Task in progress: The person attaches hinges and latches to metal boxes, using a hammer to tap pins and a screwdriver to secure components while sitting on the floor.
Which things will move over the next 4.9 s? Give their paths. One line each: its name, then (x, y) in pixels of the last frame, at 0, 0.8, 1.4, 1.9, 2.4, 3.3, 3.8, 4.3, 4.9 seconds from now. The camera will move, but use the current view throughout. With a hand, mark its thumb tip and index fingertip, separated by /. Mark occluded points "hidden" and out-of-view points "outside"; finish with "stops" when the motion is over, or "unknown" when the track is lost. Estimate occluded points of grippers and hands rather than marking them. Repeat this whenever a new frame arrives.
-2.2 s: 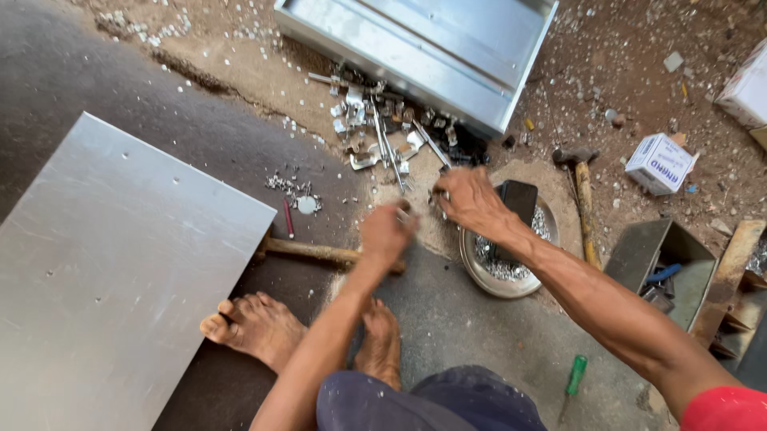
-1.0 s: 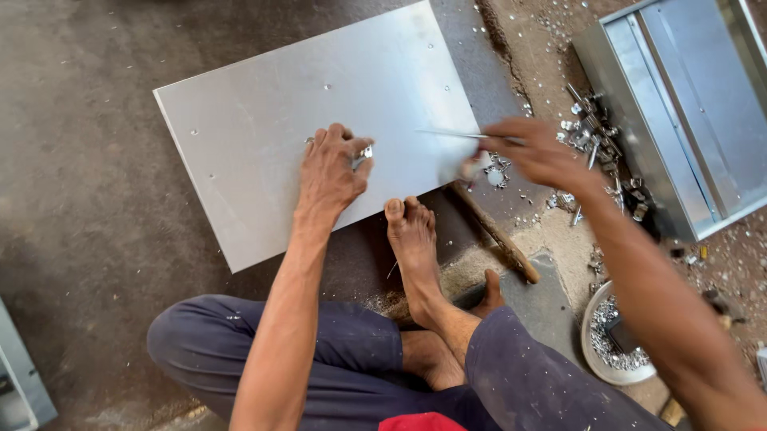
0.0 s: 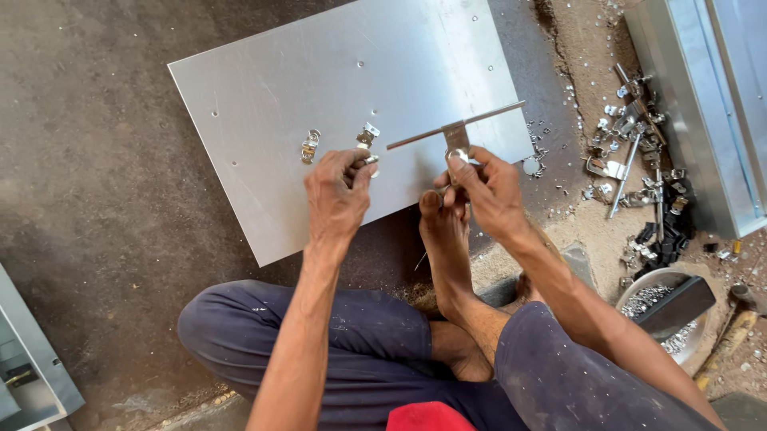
steel latch rod with hasp: (455, 132) (428, 185) (418, 246) (436, 140) (400, 177) (381, 180) (379, 181) (384, 182) (384, 175)
small steel guide bracket: (310, 146) (358, 173) (392, 193) (407, 148) (380, 189) (383, 200) (382, 201) (383, 201) (387, 193)
small steel guide bracket: (370, 163) (415, 199) (414, 257) (441, 114) (402, 157) (369, 169) (367, 168) (371, 155) (362, 132)
left hand: (373, 166)/(367, 152) (330, 160)/(326, 137) (368, 195)/(407, 182) (416, 181)/(405, 159) (405, 257)/(401, 246) (375, 214)/(369, 198) (376, 215)/(370, 200) (369, 154)/(351, 144) (383, 193)/(345, 116)
right hand: (454, 159)/(445, 164) (453, 185)/(441, 196) (431, 228)/(432, 238) (458, 164)/(436, 157) (427, 189)/(412, 183) (413, 189)/(388, 170) (418, 179)/(391, 169) (415, 190)/(395, 171) (530, 171)/(527, 159)

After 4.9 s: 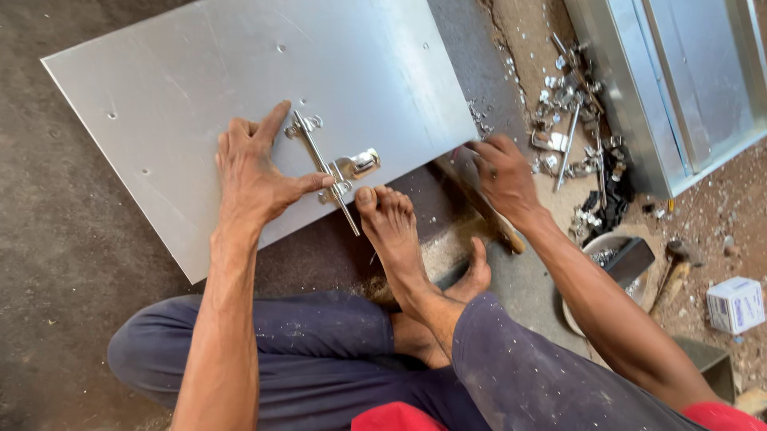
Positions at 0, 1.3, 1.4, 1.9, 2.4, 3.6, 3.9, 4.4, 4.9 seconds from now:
steel latch rod with hasp: (332, 171) (333, 173) (333, 174) (331, 171) (332, 176) (331, 180) (328, 186) (318, 179) (318, 179)
small steel guide bracket: (336, 192) (325, 201) (325, 201) (320, 205) (324, 205) (323, 207) (323, 211) hidden hidden
small steel guide bracket: (303, 126) (294, 135) stops
small steel latch catch plate: hidden hidden hidden hidden hidden hidden (277, 178) (357, 168) (356, 168)
red marking pencil: (460, 152) (352, 197) (352, 199) (330, 208) (318, 128) (389, 179) (349, 206) (380, 177) (383, 170)
left hand: (332, 191)/(283, 109) (334, 194)/(296, 113) (334, 195)/(298, 115) (332, 194)/(299, 117) (329, 199)/(299, 118) (338, 191)/(288, 122) (302, 182)/(299, 157) (358, 182)/(351, 161) (361, 184)/(348, 164)
right hand: (481, 160)/(477, 148) (353, 204)/(349, 187) (353, 203)/(348, 188) (334, 218)/(329, 204) (323, 127)/(321, 117) (395, 170)/(389, 173) (356, 207)/(352, 205) (379, 180)/(377, 167) (381, 171)/(380, 162)

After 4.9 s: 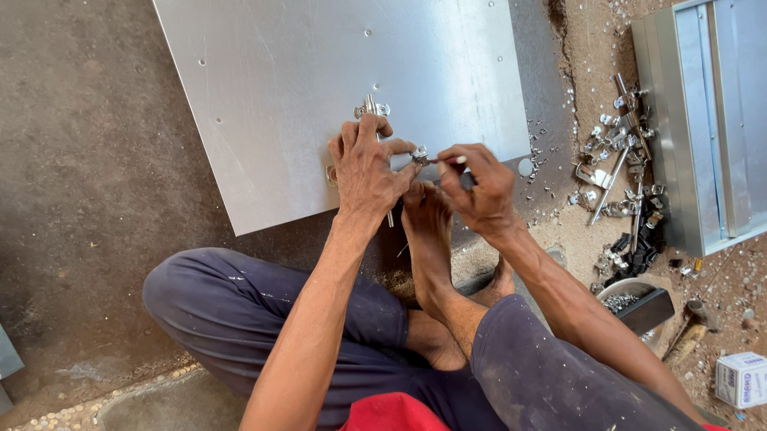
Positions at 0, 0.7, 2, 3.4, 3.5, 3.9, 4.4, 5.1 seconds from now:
sheet-metal box lid with punched holes: (343, 86) (343, 86) (369, 98) (359, 98) stops
steel latch rod with hasp: (380, 159) (375, 167) (361, 244) stops
small steel guide bracket: (373, 110) (369, 109) (401, 223) stops
small steel latch catch plate: (419, 156) (482, 212) stops
red marking pencil: (448, 160) (466, 181) hidden hidden hidden (474, 177) hidden hidden
wooden-handled ball-peen hammer: (506, 222) (506, 222) (506, 222) (498, 227) (499, 230) (486, 211) (525, 210) (519, 198)
round-headed steel punch: hidden hidden hidden (391, 160) (394, 164) (396, 166) (411, 153) (410, 134)
left hand: (419, 171)/(412, 151) (385, 148)/(355, 100) (312, 173)/(334, 186) (395, 166)/(392, 155) (395, 171)/(394, 156) (395, 170)/(399, 159) (403, 163)/(407, 144) (420, 161)/(421, 128)
right hand: (442, 162)/(443, 154) (467, 195)/(474, 193) (543, 127)/(537, 141) (523, 275)/(519, 246) (519, 270)/(515, 243) (519, 257)/(508, 240) (531, 266)/(527, 235) (526, 249)/(517, 232)

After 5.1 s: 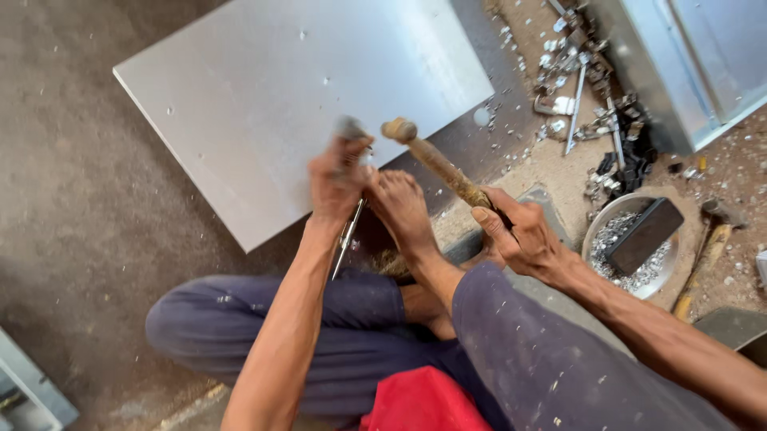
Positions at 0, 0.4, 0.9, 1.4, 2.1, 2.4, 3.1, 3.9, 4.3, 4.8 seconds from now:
sheet-metal box lid with punched holes: (302, 102) (302, 102) (302, 102) (302, 102) (314, 112) (303, 110) stops
wooden-handled ball-peen hammer: (443, 170) (515, 138) (461, 147) (523, 166) (499, 64) (438, 90) (447, 88) (408, 105) (399, 112) (408, 113)
round-headed steel punch: (350, 134) (386, 127) (365, 111) (395, 132) (180, 197) (223, 184) (314, 110) (327, 100) (330, 94) (294, 100)
left hand: (367, 157)/(357, 126) (388, 136)/(383, 124) (382, 122)/(381, 113) (399, 136)/(393, 131) (198, 192)/(186, 181) (230, 177)/(235, 164) (319, 117)/(314, 110) (330, 106)/(329, 101) (334, 107)/(332, 101) (312, 107)/(312, 101)
right hand: (484, 214)/(476, 199) (531, 200)/(519, 189) (494, 203)/(487, 191) (520, 207)/(515, 180) (461, 121)/(493, 109) (463, 146)/(468, 131) (463, 170)/(452, 166) (451, 165)/(443, 162) (446, 167)/(438, 161) (453, 176)/(442, 163)

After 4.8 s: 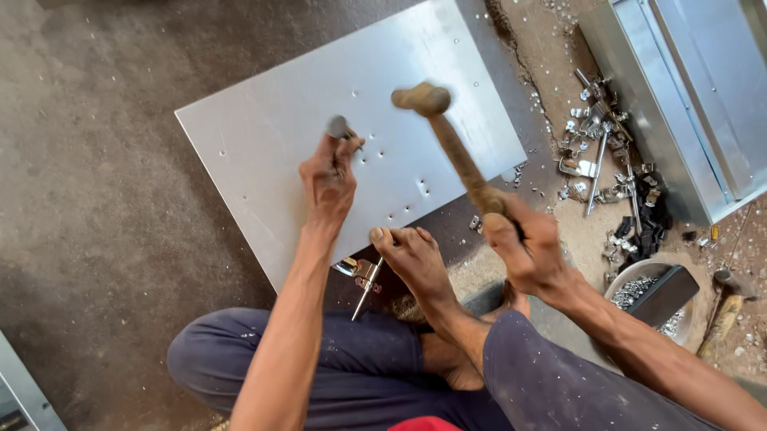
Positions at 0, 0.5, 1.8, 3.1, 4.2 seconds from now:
steel latch rod with hasp: (366, 279) (366, 279) (374, 275) (307, 278) (307, 278)
small steel guide bracket: (368, 285) (368, 285) (362, 281) (408, 223) (417, 228)
wooden-handled ball-peen hammer: (457, 153) (477, 235) (437, 281) stops
round-headed steel punch: (338, 132) (326, 196) hidden hidden hidden
left hand: (354, 139)/(354, 133) (337, 192)/(340, 191) (369, 290)/(360, 274) (412, 239)/(409, 226) (409, 250)/(406, 233)
right hand: (494, 215)/(480, 201) (521, 265)/(515, 240) (515, 154)/(517, 150) (532, 161)/(532, 162) (443, 225)/(437, 218)

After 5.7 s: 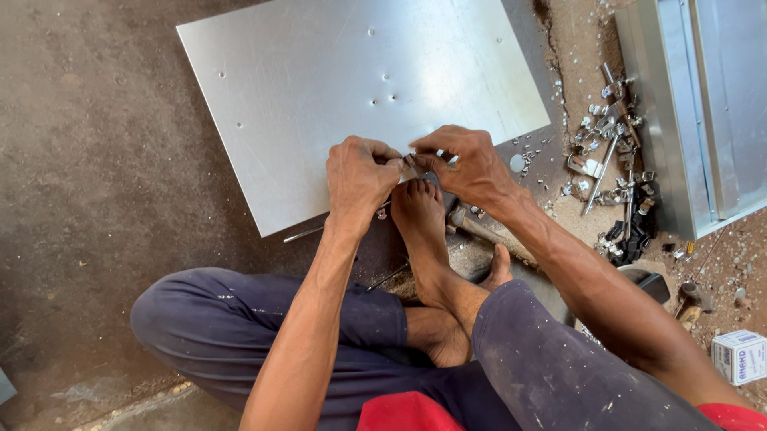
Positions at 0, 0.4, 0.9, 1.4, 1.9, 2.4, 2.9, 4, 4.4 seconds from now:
sheet-metal box lid with punched holes: (363, 102) (363, 102) (363, 102) (363, 102) (363, 102) (363, 102) (363, 102) (343, 89) (317, 50)
grey iron anvil block: hidden hidden hidden hidden hidden hidden hidden (429, 158) (392, 155)
left hand: (396, 165)/(396, 161) (395, 165)/(398, 162) (397, 165)/(399, 162) (393, 169)/(401, 157) (397, 165)/(399, 159) (395, 169)/(398, 161) (345, 219)/(357, 221) (386, 148)/(396, 178) (335, 110)/(344, 113)
right hand: (422, 162)/(411, 148) (425, 161)/(418, 131) (424, 160)/(416, 136) (429, 158)/(431, 129) (422, 158)/(428, 124) (426, 169)/(421, 130) (416, 203)/(400, 169) (461, 144)/(413, 158) (388, 204)/(413, 130)

